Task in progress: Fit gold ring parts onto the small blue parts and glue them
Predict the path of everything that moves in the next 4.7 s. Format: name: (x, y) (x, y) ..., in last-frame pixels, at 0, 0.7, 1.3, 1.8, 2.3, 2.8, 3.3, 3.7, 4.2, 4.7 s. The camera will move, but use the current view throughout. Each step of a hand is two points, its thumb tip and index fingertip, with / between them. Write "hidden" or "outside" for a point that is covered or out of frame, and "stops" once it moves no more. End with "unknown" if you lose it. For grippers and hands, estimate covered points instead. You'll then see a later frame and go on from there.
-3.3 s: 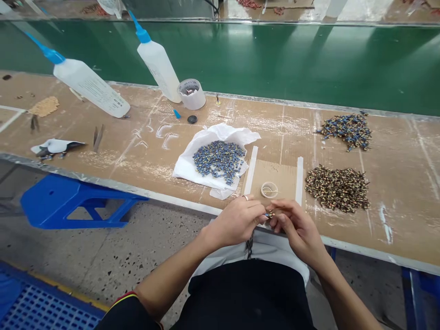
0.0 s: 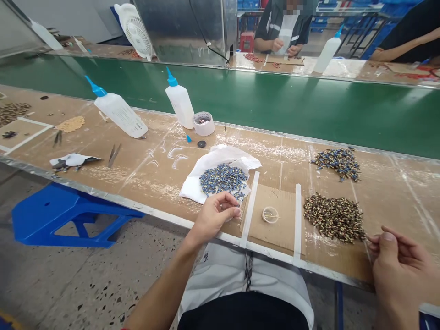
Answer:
thin wooden glue stick: (272, 216) (273, 216) (273, 216) (290, 218) (277, 227) (276, 228) (274, 229) (275, 229) (274, 215) (274, 215)
small blue part: (239, 208) (249, 222) (258, 227) (263, 230) stops
left hand: (242, 211)/(236, 206) (248, 223)/(252, 224) (255, 228)/(263, 227) (263, 232)/(266, 232) (267, 233)/(269, 233) (267, 233)/(269, 234) (267, 233)/(269, 234) (266, 232)/(268, 234) (265, 231)/(265, 232) (264, 231)/(265, 232)

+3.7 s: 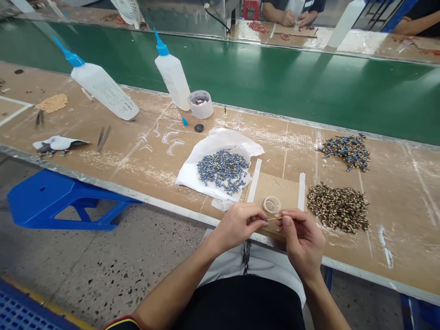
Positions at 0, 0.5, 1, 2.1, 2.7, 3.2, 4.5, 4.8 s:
thin wooden glue stick: (275, 219) (275, 206) stops
small blue part: (266, 221) (265, 219) (265, 218) (265, 217) (275, 226) (273, 226) (263, 238) (273, 231)
small gold ring part: hidden hidden hidden (340, 203) (294, 227) (279, 223) (267, 238) (278, 230)
left hand: (266, 222)/(267, 224) (264, 221)/(264, 222) (264, 221)/(264, 222) (265, 220)/(266, 221) (274, 228)/(279, 228) (271, 226)/(272, 231) (261, 235)/(263, 247) (268, 234)/(270, 239)
right hand: (285, 220)/(283, 216) (288, 210)/(286, 201) (328, 226)/(322, 216) (345, 208)/(342, 203) (297, 230)/(293, 225) (282, 230)/(280, 226) (271, 241)/(275, 253) (280, 236)/(280, 237)

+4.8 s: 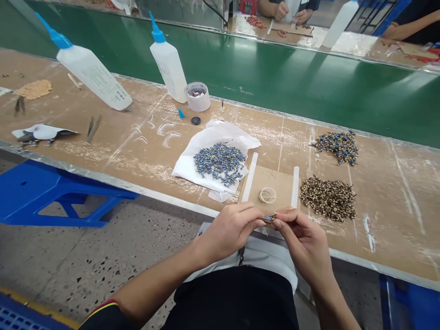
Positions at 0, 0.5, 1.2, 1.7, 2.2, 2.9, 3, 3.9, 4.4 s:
small blue part: (268, 219) (266, 222) (264, 222) (264, 224) (262, 232) (264, 235) (266, 237) (270, 232) (273, 233)
small gold ring part: (273, 217) (270, 221) (266, 221) (268, 221) (264, 230) (268, 237) (270, 238) (274, 232) (277, 233)
left hand: (263, 221)/(265, 226) (262, 223)/(260, 235) (259, 222)/(260, 226) (259, 223)/(258, 233) (253, 229)/(253, 244) (267, 234)/(261, 251) (270, 236)/(263, 253) (268, 232)/(268, 241) (270, 234)/(269, 245)
right hand: (275, 223)/(275, 224) (273, 225)/(270, 221) (268, 227)/(267, 226) (269, 227)/(271, 232) (266, 233)/(275, 246) (272, 240)/(267, 231) (272, 240)/(267, 238) (276, 235)/(275, 233) (278, 237)/(278, 238)

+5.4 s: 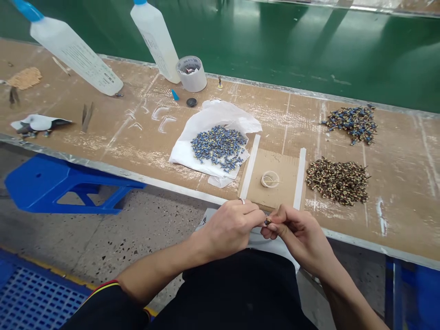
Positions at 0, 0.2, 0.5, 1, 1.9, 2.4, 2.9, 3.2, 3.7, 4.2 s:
small blue part: (266, 222) (266, 219) (313, 175) hidden hidden hidden hidden hidden hidden hidden
small gold ring part: (269, 222) (269, 219) (316, 173) hidden hidden hidden hidden hidden hidden hidden
small blue part: hidden hidden hidden hidden hidden hidden hidden (239, 187) (242, 186) (253, 191)
left hand: (255, 218)/(257, 231) (259, 217)/(259, 229) (233, 165)/(236, 167) (224, 155)/(224, 162) (218, 161)/(221, 165) (212, 186)/(211, 190) (229, 190)/(234, 196) (233, 191)/(241, 192) (239, 189)/(243, 194) (252, 194)/(253, 200)
right hand: (270, 223)/(277, 234) (269, 220)/(274, 228) (319, 175)/(315, 181) (369, 128)/(369, 129) (374, 196)/(372, 193) (375, 196)/(374, 193) (374, 196)/(377, 194) (382, 197)/(381, 193) (379, 197)/(385, 190) (278, 190)/(273, 190)

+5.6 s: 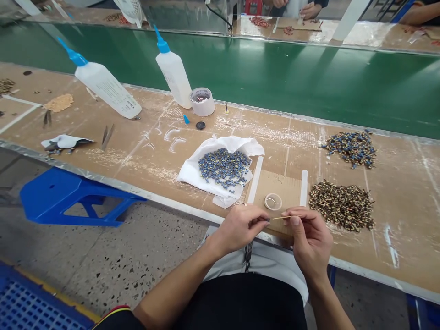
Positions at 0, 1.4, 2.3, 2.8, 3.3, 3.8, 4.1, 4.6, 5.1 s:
thin wooden glue stick: (280, 218) (277, 219) (272, 203) stops
small blue part: (268, 220) (268, 220) (263, 219) (263, 221) (260, 220) (256, 225) (255, 223) (275, 289) (270, 306)
small gold ring part: hidden hidden hidden hidden hidden (305, 173) (308, 166) (293, 297) (276, 307)
left hand: (268, 223)/(270, 224) (267, 223)/(269, 225) (263, 219)/(265, 222) (260, 219)/(263, 224) (257, 220)/(259, 225) (256, 229)/(255, 225) (258, 232)/(258, 224) (273, 296)/(275, 295) (264, 310)/(274, 311)
right hand: (292, 219)/(290, 218) (286, 222)/(283, 221) (288, 205)/(290, 191) (329, 178)/(324, 182) (326, 172)/(320, 172) (310, 174)/(308, 177) (310, 171)/(307, 174) (302, 319)/(296, 298) (281, 325)/(280, 310)

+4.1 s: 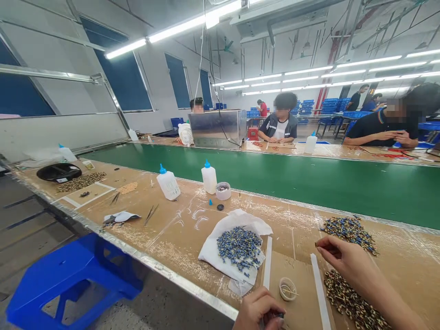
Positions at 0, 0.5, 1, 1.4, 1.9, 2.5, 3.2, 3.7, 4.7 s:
small blue part: (281, 315) outside outside outside outside (297, 319) (328, 307) (330, 316) (317, 322)
small gold ring part: (317, 245) outside outside outside outside (302, 317) (333, 306) (334, 316) (322, 323)
left hand: (286, 327)/(285, 318) outside outside outside outside (293, 316)/(298, 317) (324, 309)/(326, 328) (323, 310)/outside (312, 323)/outside
right hand: (319, 250)/(319, 253) outside outside outside outside (305, 327)/outside (338, 311)/(335, 310) (339, 318)/(343, 328) outside/(315, 311)

